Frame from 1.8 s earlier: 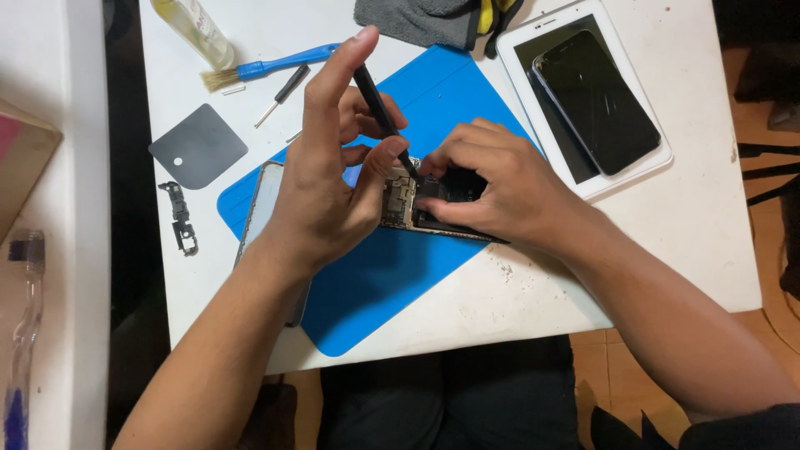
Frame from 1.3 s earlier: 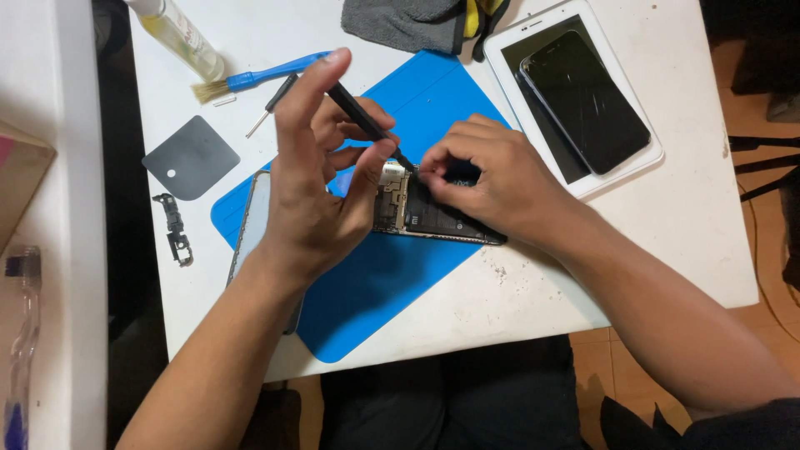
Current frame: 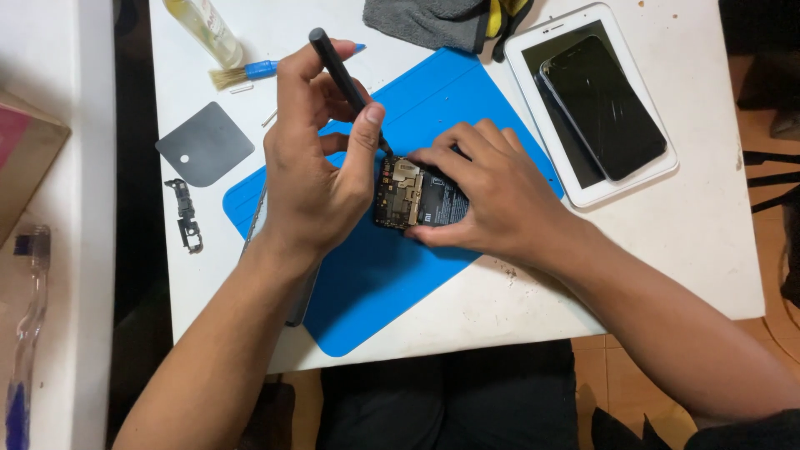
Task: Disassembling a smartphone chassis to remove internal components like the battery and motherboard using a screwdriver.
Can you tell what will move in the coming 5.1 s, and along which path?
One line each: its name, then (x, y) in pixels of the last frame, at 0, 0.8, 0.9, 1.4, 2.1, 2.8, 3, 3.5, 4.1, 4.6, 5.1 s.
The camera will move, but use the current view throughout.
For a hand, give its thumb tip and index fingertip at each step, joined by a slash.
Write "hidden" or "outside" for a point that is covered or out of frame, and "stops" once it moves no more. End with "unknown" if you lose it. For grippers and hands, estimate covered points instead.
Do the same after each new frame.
black precision screwdriver: (346, 85) (365, 98) (364, 97) (347, 87) (395, 120) (410, 132) (433, 149) (444, 147) (437, 142) (431, 138) (442, 145)
left hand: (381, 108)/(350, 52) (393, 123)/(371, 69) (391, 123)/(369, 66) (378, 107)/(342, 54) (409, 144)/(400, 104) (416, 157)/(425, 101) (432, 178)/(447, 117) (443, 158)/(463, 115) (439, 158)/(465, 113) (446, 164)/(433, 110) (448, 162)/(447, 119)
right hand: (414, 236)/(411, 154) (418, 236)/(423, 167) (417, 235)/(424, 167) (436, 256)/(434, 154) (441, 253)/(443, 165) (442, 252)/(442, 163) (442, 252)/(435, 159) (441, 244)/(434, 165) (440, 246)/(436, 168) (440, 248)/(432, 171) (439, 249)/(433, 162)

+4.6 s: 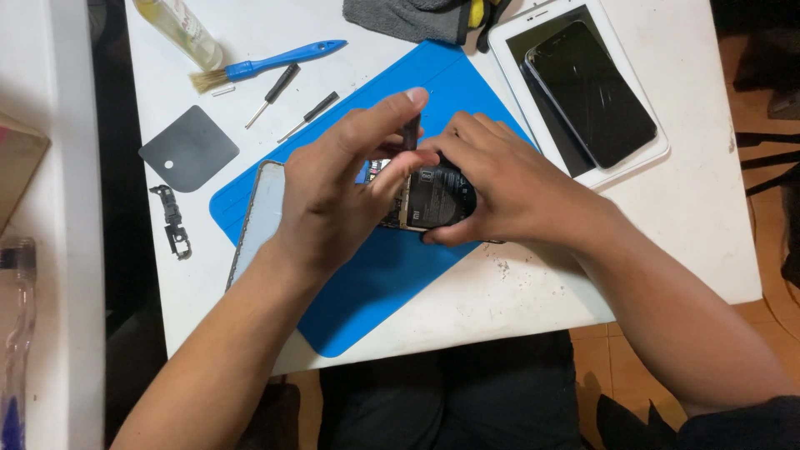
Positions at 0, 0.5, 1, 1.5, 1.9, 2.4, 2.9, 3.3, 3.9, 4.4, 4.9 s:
black precision screwdriver: (411, 132) (421, 140) (414, 146) (412, 135) (405, 142) (405, 140) (408, 148) (402, 145) (408, 147) (414, 148) (406, 148)
left hand: (429, 158)/(409, 104) (430, 157)/(423, 113) (423, 157)/(417, 127) (414, 154)/(415, 112) (425, 154)/(409, 119) (420, 151)/(415, 113) (407, 155)/(422, 125) (420, 152)/(414, 122) (425, 164)/(437, 128) (423, 156)/(429, 118) (419, 156)/(427, 113)
right hand: (429, 244)/(418, 167) (429, 245)/(418, 157) (426, 245)/(420, 163) (429, 246)/(412, 156) (428, 247)/(427, 165) (429, 245)/(423, 165) (428, 246)/(417, 158) (428, 245)/(416, 162) (433, 246)/(416, 149) (429, 246)/(423, 167) (427, 244)/(421, 167)

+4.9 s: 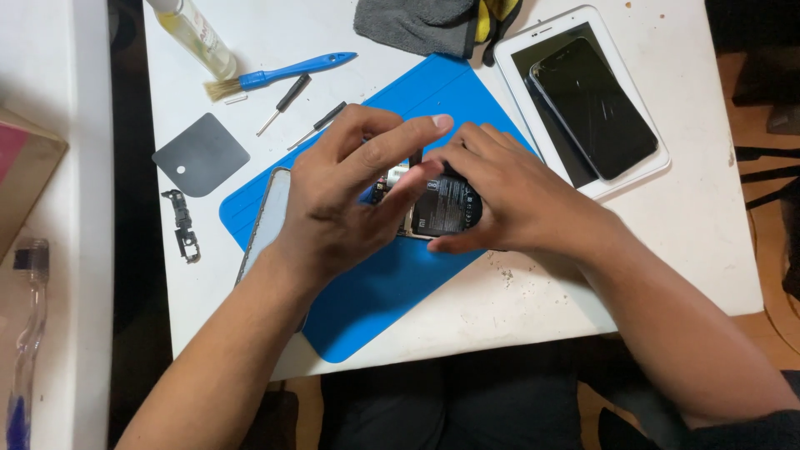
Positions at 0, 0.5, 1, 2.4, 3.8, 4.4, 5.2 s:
black precision screwdriver: (416, 157) (395, 150) (371, 132) (312, 105) (334, 124) (293, 81) (280, 97)
thin metal connector bracket: (410, 207) (410, 207) (410, 207) (410, 207) (446, 157) (464, 139) (481, 129)
left hand: (428, 166)/(437, 125) (435, 155)/(416, 123) (408, 137)/(371, 89) (345, 101)/(317, 49) (361, 105)/(359, 64) (303, 101)/(276, 35) (268, 61)/(240, 22)
right hand: (432, 252)/(427, 176) (407, 243)/(413, 166) (405, 243)/(415, 178) (427, 182)/(424, 141) (438, 189)/(455, 140) (458, 145)/(467, 129) (440, 253)/(416, 195)

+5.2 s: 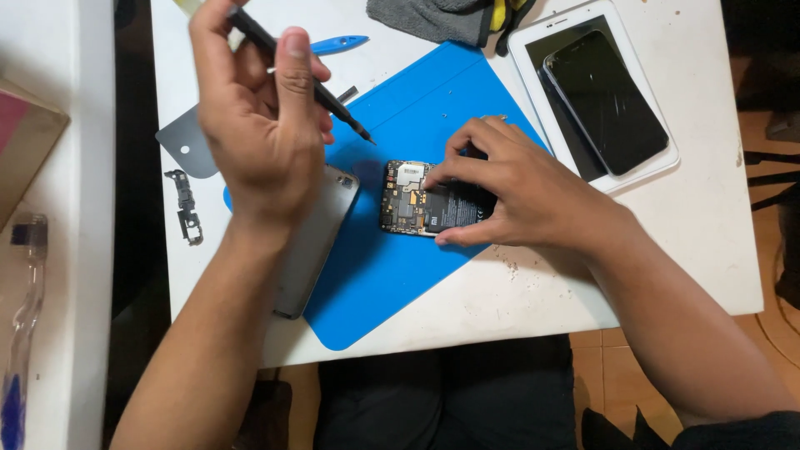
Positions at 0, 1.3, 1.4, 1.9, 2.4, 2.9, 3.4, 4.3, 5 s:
black precision screwdriver: (300, 77) (372, 122) (373, 122) (369, 121) (276, 63) (378, 134) (386, 131) (400, 159) (402, 158)
black phone battery: (462, 206) (457, 207) (458, 207) (458, 207) (460, 203) (459, 206) (457, 201) (449, 202) (439, 193)
left hand: (290, 38)/outside (380, 88)/(363, 94) (385, 91)/(364, 95) (367, 78)/(352, 88) (244, 10)/(240, 6) (407, 173)/(389, 129) (376, 161)/(388, 161) (394, 219)/(397, 158) (394, 217)/(396, 157)
right hand: (448, 245)/(427, 185) (428, 248)/(425, 180) (428, 247)/(427, 179) (429, 248)/(424, 180) (445, 247)/(426, 175) (435, 233)/(428, 207) (435, 217)/(436, 213) (428, 211)/(437, 211) (439, 207)/(438, 212)

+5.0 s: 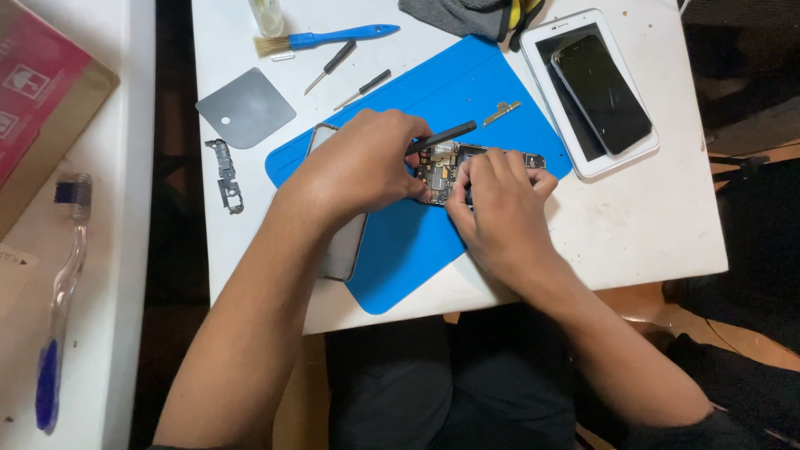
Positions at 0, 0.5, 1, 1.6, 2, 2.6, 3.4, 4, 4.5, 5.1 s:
black precision screwdriver: (438, 138) (437, 134) (456, 173) (469, 177) (474, 171) (470, 91) (450, 87) (434, 49) (383, 21) (395, 50)
black phone battery: (472, 169) (495, 178) (504, 173) (512, 168) (511, 167) (545, 153) (579, 168) (568, 180) (575, 173) hidden
left hand: (430, 192)/(429, 138) (431, 181)/(431, 136) (449, 193)/(446, 173) (459, 188)/(448, 188) (466, 188)/(454, 185) (480, 106)/(475, 108) (457, 100)/(447, 103) (443, 63)/(444, 63) (422, 37)/(415, 17) (408, 33)/(402, 18)
right hand: (464, 186)/(464, 191) (505, 197)/(518, 185) (512, 208)/(541, 153) (505, 219)/(527, 147) (503, 219)/(524, 146) (511, 201)/(516, 113) (565, 215)/(587, 132) (565, 225)/(569, 158) (546, 204)/(542, 142) (459, 221)/(435, 142)

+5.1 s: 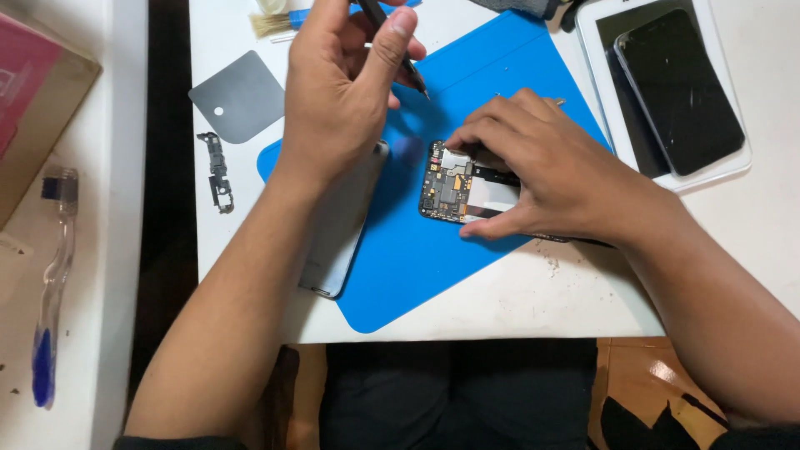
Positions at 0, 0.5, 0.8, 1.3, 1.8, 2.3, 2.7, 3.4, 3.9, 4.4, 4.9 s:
black precision screwdriver: (394, 44) (401, 53) (403, 65) (403, 72) (418, 88) (433, 90) (439, 92) (442, 89) (464, 99) (467, 105) (482, 112)
opened smartphone chassis: (491, 194) (490, 196) (492, 198) (493, 199) (499, 196) (504, 164) (507, 165) (505, 163) (512, 174) (504, 170) (502, 176)
left hand: (409, 23)/(406, 1) (412, 28)/(416, 18) (412, 33)/(419, 37) (401, 39)/(414, 59) (447, 117)/(438, 62) (458, 122)/(463, 73) (467, 129)/(453, 104) (468, 134)/(458, 116) (474, 152)/(488, 127) (456, 148)/(473, 120) (482, 143)/(486, 126)
right hand: (469, 240)/(449, 147) (459, 235)/(451, 152) (466, 240)/(432, 169) (469, 221)/(435, 180) (467, 232)/(447, 141) (468, 187)/(465, 102) (466, 192)/(464, 106) (467, 191)/(464, 110) (515, 130)/(515, 73) (455, 76)/(492, 66) (491, 97)/(498, 60)

